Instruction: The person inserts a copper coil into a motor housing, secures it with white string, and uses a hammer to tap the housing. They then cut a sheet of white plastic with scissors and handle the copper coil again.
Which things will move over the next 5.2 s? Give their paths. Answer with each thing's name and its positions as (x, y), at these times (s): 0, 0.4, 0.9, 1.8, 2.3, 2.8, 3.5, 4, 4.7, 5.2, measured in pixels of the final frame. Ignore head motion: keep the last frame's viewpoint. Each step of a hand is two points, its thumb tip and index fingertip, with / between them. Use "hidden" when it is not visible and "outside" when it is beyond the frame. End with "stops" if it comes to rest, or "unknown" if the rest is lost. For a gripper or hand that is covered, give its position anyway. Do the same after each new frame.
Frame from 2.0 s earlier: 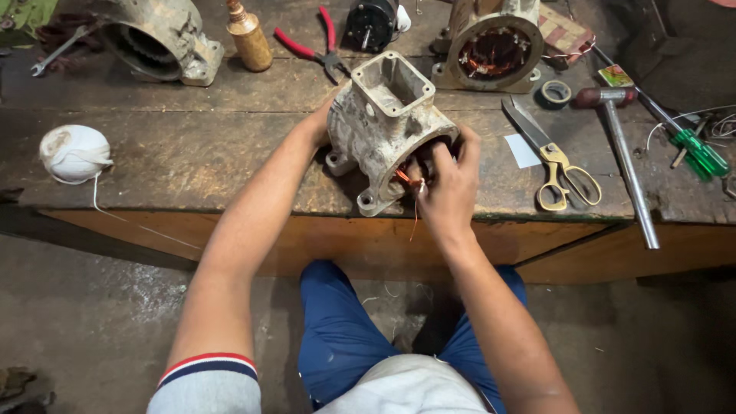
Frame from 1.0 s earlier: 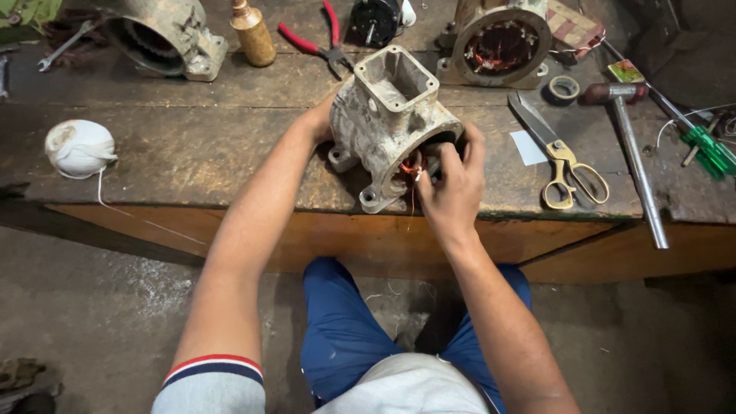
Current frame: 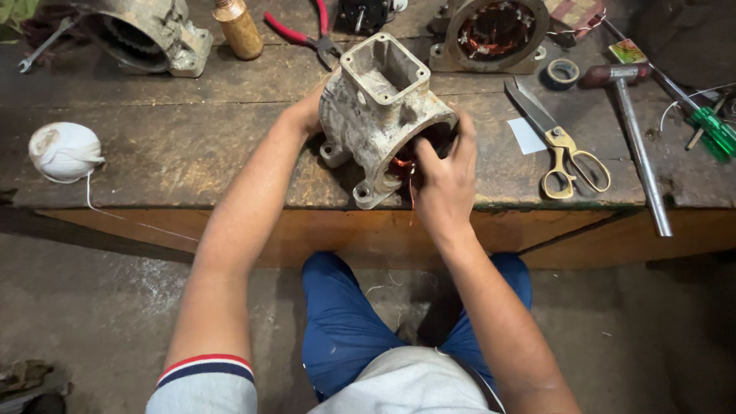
gold-handled scissors: (558, 139) (558, 139) (558, 139) (558, 139) (558, 139) (558, 139) (558, 139) (558, 139) (574, 230) (502, 266)
small white insulation piece: (527, 135) (527, 135) (527, 135) (527, 135) (527, 135) (527, 135) (527, 135) (527, 135) (528, 188) (517, 210)
left hand: (369, 93)/(384, 90) (365, 88)/(381, 90) (366, 85)/(382, 85) (369, 92)/(382, 80) (368, 79)/(390, 95) (294, 77)/(305, 57) (413, 184)/(379, 183) (425, 229)/(427, 215) (508, 222)/(528, 204) (502, 214)/(503, 199)
right hand: (408, 157)/(418, 148) (415, 166)/(423, 143) (419, 160)/(423, 139) (407, 168)/(410, 144) (416, 170)/(409, 142) (422, 179)/(416, 154) (415, 182)/(423, 157) (481, 201)/(486, 172) (570, 296)/(557, 276) (488, 323)/(482, 311)

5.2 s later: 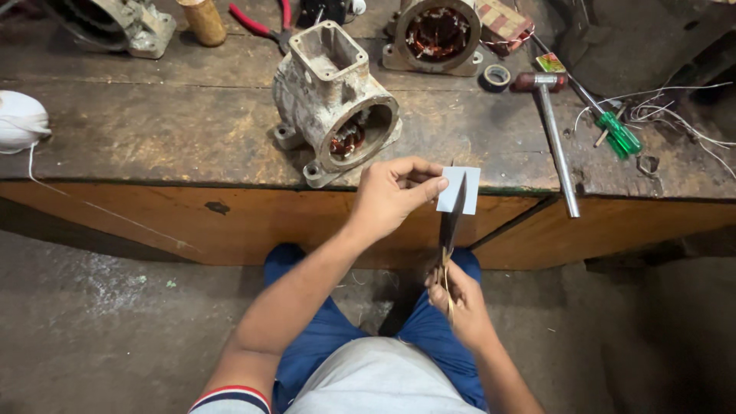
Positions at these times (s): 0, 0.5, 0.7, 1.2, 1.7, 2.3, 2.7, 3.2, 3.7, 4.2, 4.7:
gold-handled scissors: (447, 244) (451, 243) (473, 225) (473, 134) stops
small white insulation piece: (457, 190) (458, 193) (468, 152) (438, 238) (412, 255) (388, 247) (381, 150) (369, 135) hidden hidden hidden
left hand: (440, 185)/(441, 173) (460, 177)/(460, 182) (476, 148)/(477, 155) (416, 234)/(429, 233) (403, 259)/(407, 246) (376, 238)/(380, 232) (372, 228)/(352, 207) (381, 241)/(367, 221) (389, 252)/(378, 234) (372, 232)/(365, 219) (349, 155)/(334, 150)
right hand: (432, 288)/(428, 282) (433, 283)/(435, 293) (455, 265)/(453, 276) (468, 201)/(463, 185) (423, 255)/(426, 248) (400, 251)/(400, 240) (391, 166)/(396, 160) (379, 150)/(373, 130) (372, 141)/(366, 129) (374, 163)/(357, 135) (355, 162)/(357, 143)

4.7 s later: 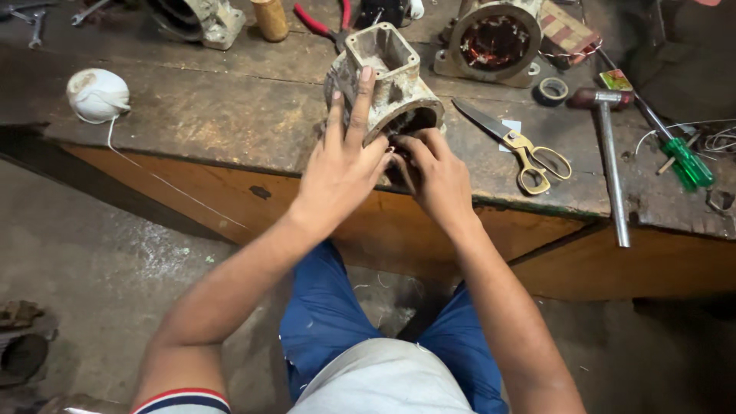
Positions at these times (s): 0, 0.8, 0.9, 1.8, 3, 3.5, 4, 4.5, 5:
grey metal motor housing with copper winding: (379, 101) (380, 102) (384, 102) (397, 97) (397, 103) (398, 103) (391, 101) (396, 106) (400, 110)
left hand: (389, 150)/(376, 143) (367, 174)/(364, 155) (353, 135)/(334, 133) (442, 203)/(385, 153) (383, 171)/(381, 163) (374, 171)/(381, 154) (375, 158)/(370, 158) (382, 157)/(377, 159) (395, 168)/(385, 160)
right hand: (394, 158)/(399, 139) (394, 169)/(388, 145) (393, 168)/(391, 144) (458, 118)/(465, 79) (410, 166)/(403, 148) (415, 169)/(409, 149) (410, 176)/(406, 166) (413, 174)/(405, 162) (413, 158)/(446, 114)

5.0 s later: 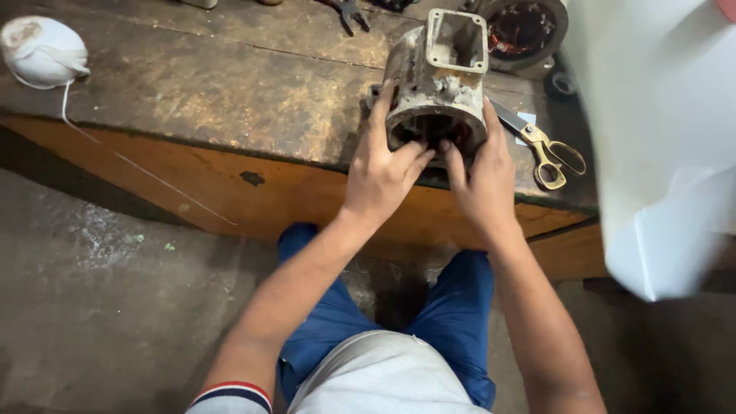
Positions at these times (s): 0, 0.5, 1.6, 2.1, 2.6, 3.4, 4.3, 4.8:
grey metal motor housing with copper winding: (435, 89) (431, 87) (437, 92) (437, 91) (398, 63) (430, 86) (422, 90) (430, 90)
left hand: (428, 153)/(420, 143) (440, 136)/(426, 141) (434, 154)/(426, 141) (430, 163)/(427, 147) outside (413, 139)/(386, 39) (392, 142)/(369, 94) (351, 124)/(341, 68)
right hand: (448, 143)/(491, 99) (453, 143)/(484, 94) (463, 146)/(491, 108) (461, 148)/(489, 112) (370, 279)/(381, 207) (445, 170)/(448, 153) (409, 176)/(410, 144) (432, 195)/(462, 167)

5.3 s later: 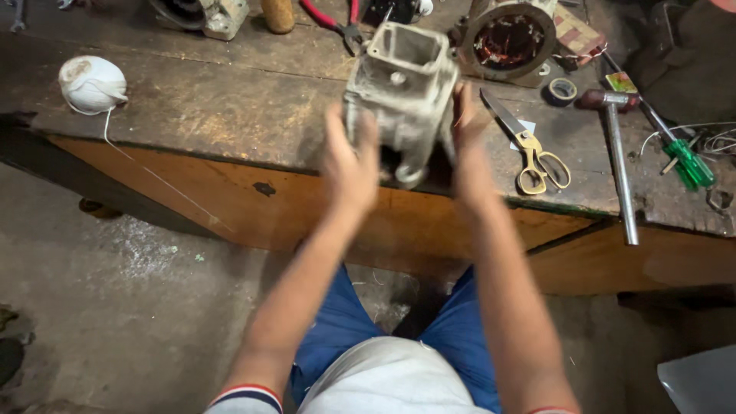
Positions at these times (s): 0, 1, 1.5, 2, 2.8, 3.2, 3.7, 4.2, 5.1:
grey metal motor housing with copper winding: (400, 101) (407, 99) (415, 102) (416, 101) (411, 108) stops
white string: (144, 167) (144, 167) (144, 167) (144, 167) (144, 167) (128, 162) (346, 249) (478, 313) (417, 316)
left hand: (367, 115)/(353, 103) (417, 161)/(408, 149) (417, 149)/(392, 117) (416, 144)/(384, 117) (193, 175)/(175, 181) (169, 176)/(167, 175) (408, 254)/(405, 236) (382, 286)/(386, 272) (365, 286)/(357, 283)
right hand: (493, 116)/(464, 82) (462, 145)/(458, 127) (442, 153)/(432, 139) (451, 162)/(440, 149) (463, 236)/(469, 212) (385, 277)/(385, 252) (366, 271)/(357, 264) (419, 318)/(424, 311) (509, 352)/(508, 347)

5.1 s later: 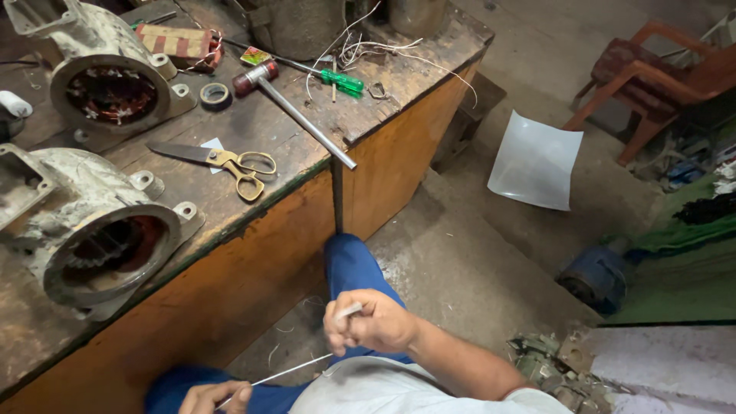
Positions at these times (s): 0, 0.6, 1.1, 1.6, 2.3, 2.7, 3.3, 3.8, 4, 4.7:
white string: (287, 370) (139, 398) outside outside outside outside outside outside outside outside
left hand: (247, 384)/(238, 391) (269, 357)/(256, 341) (263, 349)/(262, 346) (212, 284)/(188, 269) (204, 280)/(182, 273) (194, 269)/(184, 267) (194, 317)/(204, 308) (210, 272)/(206, 256) (180, 292)/(172, 282) (183, 296)/(160, 286)
right hand: (348, 333)/(346, 328) (277, 368)/(257, 360) (283, 346)/(271, 347) (163, 259)/(150, 265) (183, 236)/(176, 234) (150, 267)/(181, 239) (218, 303)/(196, 295) (255, 365)/(236, 383) (192, 276)/(170, 278) (178, 238)/(181, 236)

